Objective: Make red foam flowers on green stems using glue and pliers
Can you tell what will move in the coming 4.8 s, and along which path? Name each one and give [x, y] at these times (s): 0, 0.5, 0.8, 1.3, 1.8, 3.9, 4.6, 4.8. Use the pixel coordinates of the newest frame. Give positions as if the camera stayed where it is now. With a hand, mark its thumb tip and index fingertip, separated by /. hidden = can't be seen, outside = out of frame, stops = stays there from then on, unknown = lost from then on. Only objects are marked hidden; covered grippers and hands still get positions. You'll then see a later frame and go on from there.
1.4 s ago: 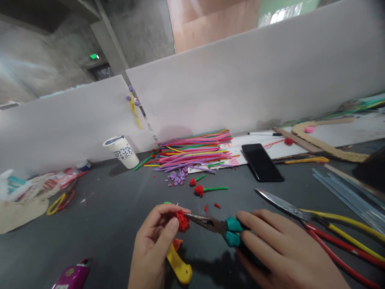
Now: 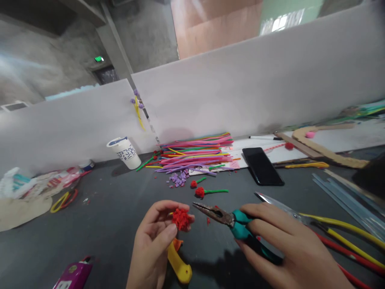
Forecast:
teal-handled needle-nose pliers: [235, 221] [230, 222] [229, 226] [229, 228] [229, 229] [230, 232] stops
left hand: [180, 218]/[177, 206] [180, 217]/[182, 207] [184, 221]/[182, 208] [185, 222]/[183, 210] [183, 220]/[184, 212] [193, 222]/[193, 215] [184, 218]/[182, 211] [185, 217]/[182, 211]
right hand: [246, 230]/[243, 240] [246, 234]/[240, 239] [243, 238]/[238, 244] [244, 241]/[237, 245] [244, 244]/[238, 248] stops

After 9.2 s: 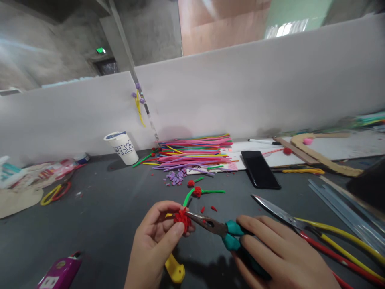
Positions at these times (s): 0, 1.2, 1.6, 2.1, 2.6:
teal-handled needle-nose pliers: [227, 231] [227, 233] [225, 232] [218, 225] [229, 211]
red flower on green stem: [182, 220] [181, 221] [180, 220] [175, 216] [169, 217]
left hand: [187, 217]/[182, 210] [186, 219]/[180, 209] [185, 218]/[179, 209] [179, 213]/[175, 207] [171, 214]/[168, 205]
right hand: [242, 239]/[234, 245] [247, 245]/[237, 250] [243, 245]/[238, 253] [242, 240]/[233, 245] [235, 225]/[247, 240]

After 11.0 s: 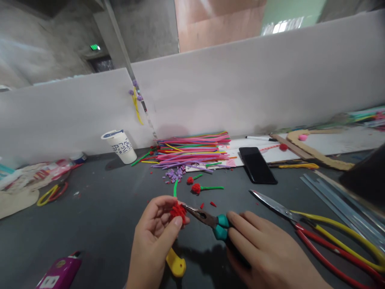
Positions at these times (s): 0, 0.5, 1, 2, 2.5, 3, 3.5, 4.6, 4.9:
left hand: [184, 211]/[176, 203] [180, 208]/[174, 200] [180, 209]/[174, 200] [178, 217]/[175, 200] [179, 219]/[176, 201] [180, 215]/[177, 204] [180, 218]/[180, 209] [180, 214]/[181, 209] [181, 214]/[181, 208]

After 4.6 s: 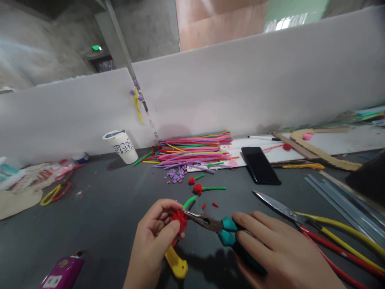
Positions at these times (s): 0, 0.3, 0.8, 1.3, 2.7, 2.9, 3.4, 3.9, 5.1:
teal-handled needle-nose pliers: [222, 228] [222, 226] [222, 228] [231, 217] [243, 214] [249, 221] [263, 234] [247, 218] [282, 275]
red flower on green stem: [179, 220] [179, 220] [182, 220] [180, 212] [218, 240] [225, 248] [221, 257] [223, 236] [199, 229]
left hand: [182, 215]/[182, 210] [183, 215]/[183, 210] [184, 215]/[186, 212] [179, 211]/[179, 201] [236, 251]/[213, 212] [248, 263]/[221, 223] [239, 273]/[214, 232] [237, 252]/[222, 235] [204, 242]/[199, 242]
right hand: [241, 241]/[235, 247] [244, 241]/[236, 246] [244, 242]/[237, 247] [243, 231]/[239, 235] [235, 242]/[230, 240] [243, 250]/[239, 250] [247, 266]/[243, 267] [244, 246]/[240, 251] outside

